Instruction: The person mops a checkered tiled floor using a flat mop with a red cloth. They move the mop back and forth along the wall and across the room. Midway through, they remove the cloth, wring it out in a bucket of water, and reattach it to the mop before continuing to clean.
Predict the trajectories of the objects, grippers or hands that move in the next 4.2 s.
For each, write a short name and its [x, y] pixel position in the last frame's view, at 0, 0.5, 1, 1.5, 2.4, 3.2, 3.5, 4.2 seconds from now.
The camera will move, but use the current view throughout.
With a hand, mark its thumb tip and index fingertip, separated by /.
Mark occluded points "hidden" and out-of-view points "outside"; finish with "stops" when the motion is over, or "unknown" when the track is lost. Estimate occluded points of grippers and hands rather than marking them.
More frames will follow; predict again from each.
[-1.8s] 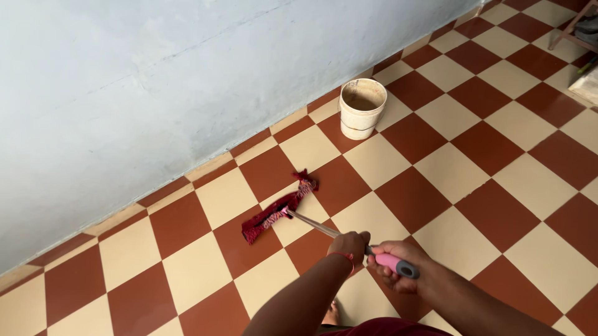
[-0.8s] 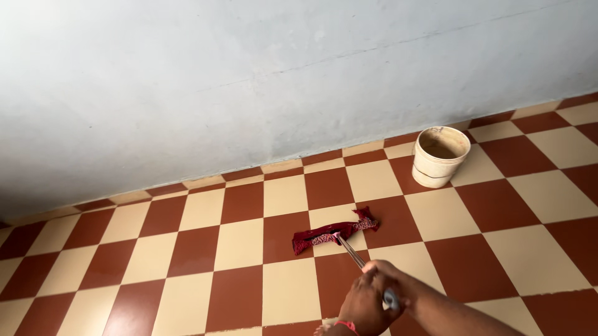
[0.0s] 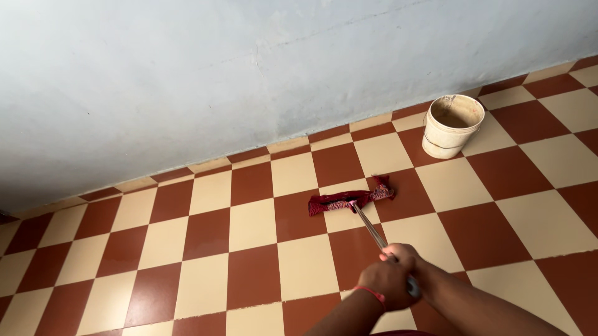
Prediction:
flat mop with red cloth: [356, 207] [358, 215] [357, 214] [379, 215] [419, 212] [409, 209] [410, 199] [424, 197]
left hand: [412, 292]/[404, 268] [408, 300]/[402, 269] [404, 318]/[410, 289] [395, 303]/[401, 286] [457, 311]/[462, 285] [461, 314]/[457, 286] [446, 301]/[445, 276] [454, 297]/[448, 268]
right hand: [373, 247]/[383, 247] [378, 257]/[387, 260] [383, 259]/[389, 264] [384, 261]/[388, 266] [424, 261]/[423, 265] [429, 263]/[425, 268] [424, 251]/[420, 256] [433, 245]/[429, 250]

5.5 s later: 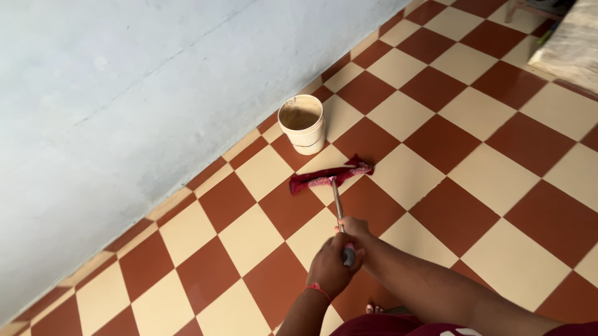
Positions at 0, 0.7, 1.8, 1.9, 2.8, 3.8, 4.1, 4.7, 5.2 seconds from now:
flat mop with red cloth: [335, 185] [362, 177] [383, 180] [382, 182] [379, 211] [361, 261] [343, 248] [330, 256] [314, 273]
left hand: [362, 254]/[350, 245] [395, 248]/[386, 239] [421, 267]/[420, 255] [422, 259]/[420, 249] [428, 317]/[423, 309] outside [378, 328]/[372, 326] outside outside
right hand: [341, 219]/[339, 225] [375, 215]/[372, 220] [393, 224]/[395, 231] [396, 220]/[397, 226] [391, 237]/[392, 243] [386, 291]/[393, 299] [357, 267]/[360, 274] [375, 298]/[379, 307] [381, 304]/[387, 298]

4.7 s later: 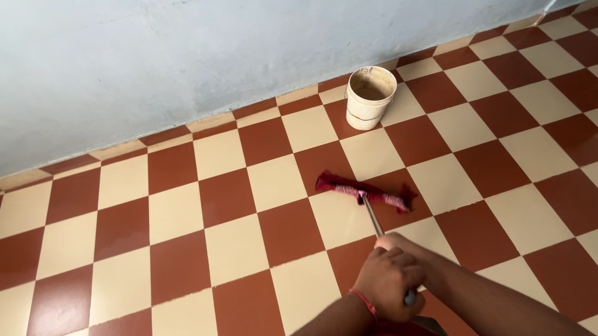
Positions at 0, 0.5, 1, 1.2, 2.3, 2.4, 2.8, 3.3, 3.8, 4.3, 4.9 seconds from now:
flat mop with red cloth: [364, 199] [344, 207] [339, 195] [337, 209] [312, 217] [309, 224] [293, 224] [279, 245] [266, 256] [243, 257] [225, 230]
left hand: [414, 297]/[412, 289] [431, 308]/[428, 295] [415, 305]/[409, 301] [435, 294]/[430, 289] [402, 292]/[397, 286] [408, 298]/[400, 290] [389, 296]/[387, 290] [392, 288]/[387, 282] [393, 286]/[387, 278] [368, 285]/[363, 281] [306, 248]/[306, 244]
right hand: [381, 257]/[383, 265] [386, 264]/[394, 260] [369, 254]/[372, 255] [376, 256]/[384, 260] [348, 243]/[351, 251] [351, 254]/[353, 265] [338, 259]/[342, 267] [340, 252]/[340, 265] [336, 260]/[342, 273] [314, 267]/[320, 279] [266, 235]/[274, 243]

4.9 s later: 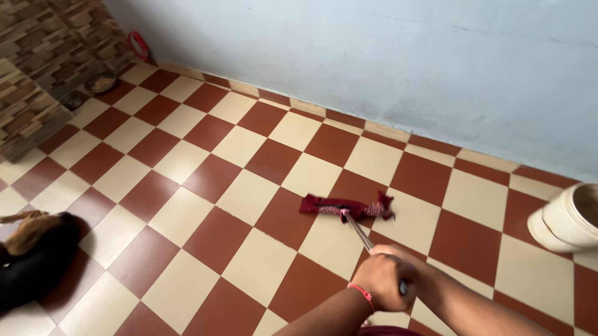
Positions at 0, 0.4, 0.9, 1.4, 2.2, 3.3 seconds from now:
flat mop with red cloth: [348, 216] [336, 189] [318, 188] [301, 190] [273, 174] [263, 179]
left hand: [407, 289]/[407, 286] [385, 262]/[389, 259] [373, 245]/[371, 247] [345, 237]/[342, 237] [307, 218]/[308, 218] [301, 224]/[300, 226]
right hand: [368, 246]/[369, 258] [359, 226]/[359, 238] [351, 225]/[351, 235] [335, 230]/[334, 238] [306, 214]/[305, 218] [300, 218]/[299, 221]

